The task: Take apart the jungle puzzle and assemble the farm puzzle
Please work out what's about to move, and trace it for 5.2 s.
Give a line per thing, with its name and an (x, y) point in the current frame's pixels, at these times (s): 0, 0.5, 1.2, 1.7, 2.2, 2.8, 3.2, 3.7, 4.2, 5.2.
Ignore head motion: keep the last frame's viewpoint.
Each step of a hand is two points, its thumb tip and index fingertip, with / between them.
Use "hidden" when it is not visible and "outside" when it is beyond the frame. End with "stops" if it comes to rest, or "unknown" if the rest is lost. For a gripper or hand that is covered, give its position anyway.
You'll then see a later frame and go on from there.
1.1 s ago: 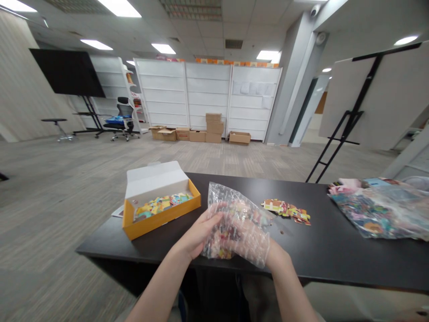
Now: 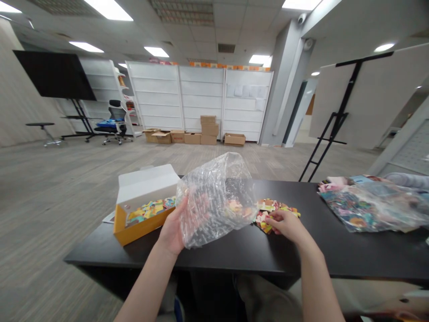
clear plastic bag: (218, 199) (215, 195) (234, 189) (352, 199) (363, 200) (368, 214) stops
heap of colourful puzzle pieces: (273, 214) (266, 212) (266, 212) (266, 212) (266, 212) (266, 212) (266, 212) (265, 211) (261, 211) (266, 211)
cream and brown puzzle piece with yellow edge: hidden hidden hidden (233, 204) (233, 204) (233, 204) (233, 204) (234, 207) (230, 210) (210, 224)
left hand: (189, 198)/(195, 191) (200, 201)/(199, 191) (219, 200)/(214, 198) (225, 205)/(221, 200) (220, 210)/(217, 206) (223, 216)/(224, 212) (226, 216)/(229, 209) (234, 214)/(235, 206) (229, 216)/(229, 209) (205, 234)/(209, 217)
right hand: (263, 219)/(268, 222) (252, 223)/(251, 211) (253, 203)/(252, 206) (357, 211)/(368, 221) (375, 222)/(401, 227) (318, 217)/(321, 216) (313, 213)/(313, 213) (252, 212)/(251, 211) (237, 222)/(237, 213) (238, 218)/(232, 213)

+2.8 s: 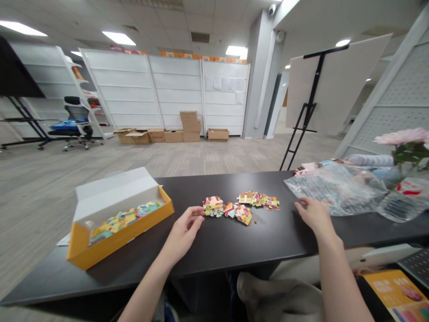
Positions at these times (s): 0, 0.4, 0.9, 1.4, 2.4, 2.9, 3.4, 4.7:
cream and brown puzzle piece with yellow edge: (213, 202) (213, 202) (215, 205) (210, 208) (190, 227) (203, 225) (197, 218) (193, 221)
left hand: (203, 217)/(204, 212) (206, 216)/(210, 208) (216, 212)/(217, 203) (210, 214)/(210, 207) (185, 238)/(190, 220) (198, 235)/(203, 217) (194, 226)/(195, 211) (191, 229)/(191, 216)
right hand: (295, 202)/(297, 201) (290, 199)/(290, 199) (233, 208)/(233, 206) (220, 219)/(219, 210) (221, 215)/(214, 211) (234, 209)/(229, 206) (227, 208)/(226, 201) (220, 223)/(220, 212)

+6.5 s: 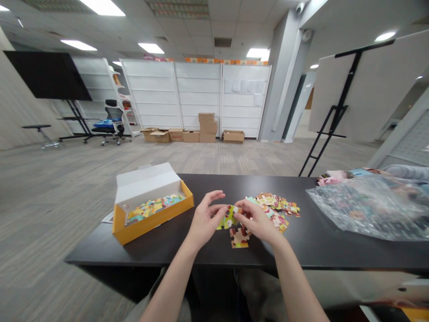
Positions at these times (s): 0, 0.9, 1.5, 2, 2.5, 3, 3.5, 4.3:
lime green puzzle piece: (223, 224) (220, 222) (218, 212) stops
lime green puzzle piece with brown edge: (233, 213) (244, 205) (238, 209) (232, 211) stops
left hand: (226, 209)/(222, 195) (220, 227)/(223, 213) (222, 214)/(217, 207) (230, 213)/(229, 211) (229, 212)/(227, 213) (229, 212)/(223, 208) stops
right hand: (233, 213)/(234, 213) (251, 202)/(249, 200) (245, 204)/(243, 200) (240, 205)/(237, 201) (239, 206)/(237, 202) (237, 206)/(237, 203) stops

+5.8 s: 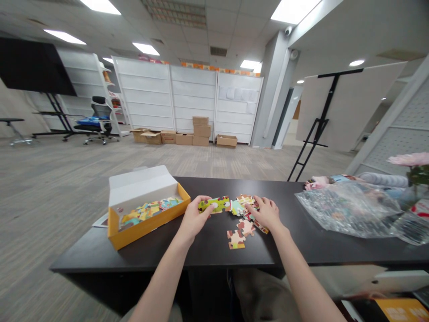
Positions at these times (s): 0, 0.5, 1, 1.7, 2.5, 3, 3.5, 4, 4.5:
heap of colourful puzzle pieces: (248, 209) (231, 205) (221, 205) (230, 206) stops
lime green puzzle piece: (208, 206) (204, 206) (234, 234) (195, 228) (245, 210) (255, 215) (264, 214) (254, 198) (249, 194)
lime green puzzle piece with brown edge: (223, 204) (219, 206) (252, 231) (214, 226) (259, 212) (267, 215) (274, 215) hidden hidden
left hand: (216, 205)/(212, 202) (212, 204)/(208, 200) (243, 232)/(238, 228) (207, 226)/(203, 222) (239, 217)/(236, 206) (232, 216)/(235, 208) (224, 217)/(229, 213) (223, 217)/(226, 217) (216, 206)/(217, 205)
right hand: (247, 204)/(254, 197) (231, 204)/(238, 196) (226, 200)/(232, 193) (250, 188)/(249, 189) (251, 206)/(252, 206) (263, 207)/(261, 204) (266, 218)/(265, 216) (257, 201)/(255, 199) (252, 196)/(250, 195)

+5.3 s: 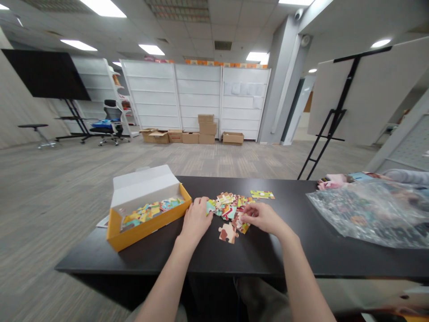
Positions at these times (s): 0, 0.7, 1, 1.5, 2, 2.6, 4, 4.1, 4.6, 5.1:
brown and green puzzle piece: hidden (223, 197) (224, 196) (223, 198) (259, 203) (283, 231) (284, 231) (284, 231) (290, 235) (285, 239)
yellow-green and cream puzzle piece: hidden hidden hidden hidden (244, 224) (244, 224) (244, 224) (244, 224) (262, 241) (264, 238)
left hand: (210, 211)/(209, 201) (206, 215)/(211, 205) (206, 216)/(211, 206) (206, 215)/(211, 207) (208, 214)/(212, 204) (223, 202)/(224, 196) (223, 195)/(222, 195) (225, 195)/(224, 194) (258, 230)/(260, 234) (268, 248)/(264, 234)
right hand: (242, 216)/(244, 216) (223, 199)/(222, 192) (224, 200)/(223, 190) (223, 200)/(223, 193) (262, 197)/(262, 198) (284, 224)/(286, 227) (285, 227)/(286, 227) (286, 227)/(286, 226) (290, 231)/(292, 231) (284, 234)/(287, 234)

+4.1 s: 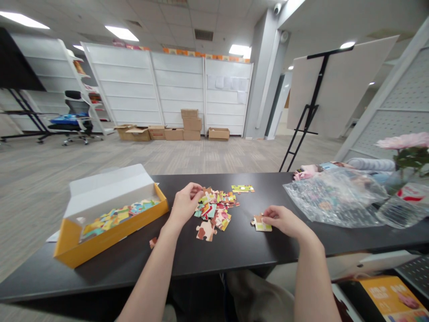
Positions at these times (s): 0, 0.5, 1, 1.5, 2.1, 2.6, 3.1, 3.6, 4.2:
brown and green puzzle piece: (262, 223) (266, 226) (261, 231) (260, 231) (259, 231) (263, 231) (272, 230) stops
yellow-green and cream puzzle piece: (223, 220) (241, 235) (242, 233) (243, 233) (246, 233) (244, 234) (235, 233) (229, 230) (221, 229)
left hand: (203, 192)/(202, 192) (236, 226)/(239, 229) (246, 241)/(242, 229) (246, 240)/(243, 230) (248, 239)/(251, 232) (245, 238)/(246, 229) (235, 237)/(238, 230) (229, 235)/(232, 228) (219, 234)/(224, 227)
right hand: (263, 219)/(264, 218) (267, 223)/(270, 222) (261, 227)/(264, 226) (254, 228)/(260, 225) (253, 227)/(260, 224) (259, 230)/(259, 223) (267, 227)/(265, 222) (267, 227)/(265, 221) (265, 218)/(266, 214)

